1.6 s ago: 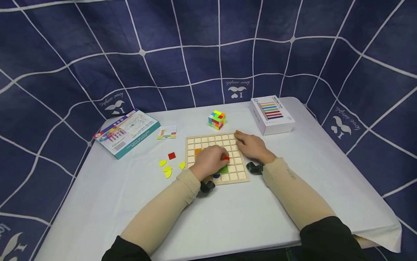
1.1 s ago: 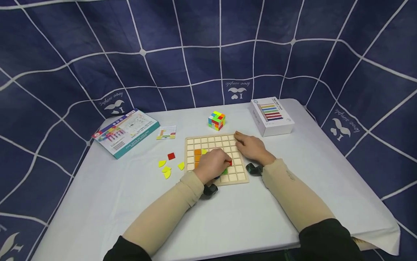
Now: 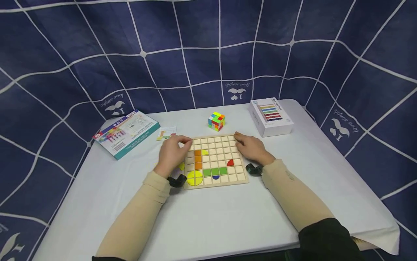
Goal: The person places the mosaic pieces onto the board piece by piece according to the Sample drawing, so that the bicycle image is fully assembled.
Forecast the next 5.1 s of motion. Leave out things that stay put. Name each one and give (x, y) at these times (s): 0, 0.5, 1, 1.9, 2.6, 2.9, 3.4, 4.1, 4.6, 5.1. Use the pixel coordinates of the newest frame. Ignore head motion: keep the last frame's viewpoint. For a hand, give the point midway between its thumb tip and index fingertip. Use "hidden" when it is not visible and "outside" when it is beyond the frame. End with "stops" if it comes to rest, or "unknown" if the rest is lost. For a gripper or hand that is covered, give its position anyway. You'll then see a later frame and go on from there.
red square mosaic piece: (172, 156) (172, 156) (170, 155) (173, 155) (204, 158) (226, 159) (237, 161) stops
left hand: (188, 143) (168, 150) (169, 157) (169, 158) (202, 160) (226, 162) (236, 163) (228, 149) (157, 155) (156, 165)

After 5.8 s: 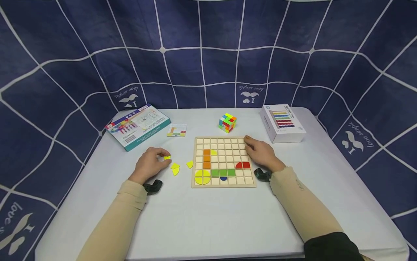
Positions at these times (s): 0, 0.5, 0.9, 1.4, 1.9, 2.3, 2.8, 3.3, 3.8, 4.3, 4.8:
yellow quarter-circle mosaic piece: (167, 157) (167, 156) (167, 155) (171, 153) (224, 174) (238, 171) stops
left hand: (165, 160) (163, 157) (164, 158) (170, 156) (225, 178) (239, 175) (241, 176) (238, 178) (209, 154) (169, 166) (175, 173)

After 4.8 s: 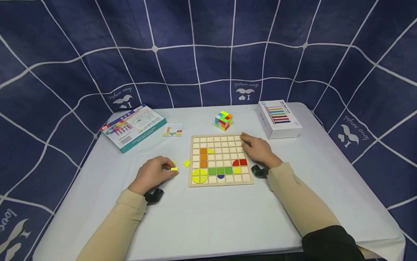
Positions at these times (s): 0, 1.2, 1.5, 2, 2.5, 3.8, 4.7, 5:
yellow quarter-circle mosaic piece: (174, 169) (175, 169) (176, 170) (178, 169) (179, 170) (241, 169) (249, 171) (247, 171)
left hand: (172, 173) (172, 172) (175, 172) (175, 172) (177, 173) (241, 172) (244, 174) (244, 173)

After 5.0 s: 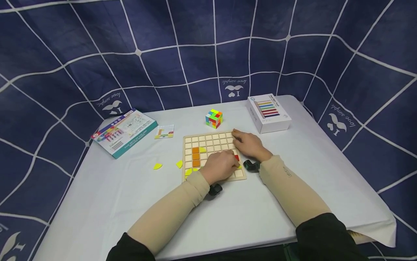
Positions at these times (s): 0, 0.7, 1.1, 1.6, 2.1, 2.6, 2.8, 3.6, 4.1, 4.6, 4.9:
yellow quarter-circle mosaic piece: (158, 167) (158, 167) (158, 167) (158, 166) (160, 166) (162, 165) (163, 166) (216, 177) (232, 176) stops
left hand: (235, 170) (225, 161) (158, 162) (156, 169) (157, 169) (160, 169) (161, 169) (215, 181) (232, 180) (231, 178) (230, 177)

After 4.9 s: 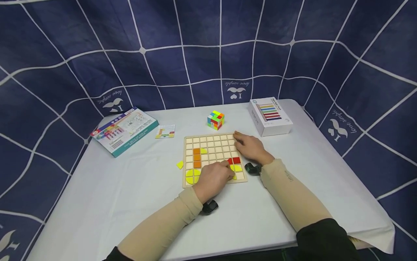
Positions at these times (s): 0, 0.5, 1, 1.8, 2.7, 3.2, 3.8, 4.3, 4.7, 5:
left hand: (231, 180) (210, 159) (172, 165) stops

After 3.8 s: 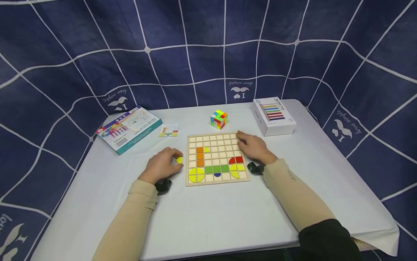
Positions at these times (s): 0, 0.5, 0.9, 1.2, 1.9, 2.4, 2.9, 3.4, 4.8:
yellow quarter-circle mosaic piece: (179, 160) (179, 159) (180, 160) (180, 160) (219, 168) (243, 174) stops
left hand: (178, 162) (175, 162) (177, 162) (177, 163) (216, 171) (240, 177) (243, 178) (245, 177) (241, 177)

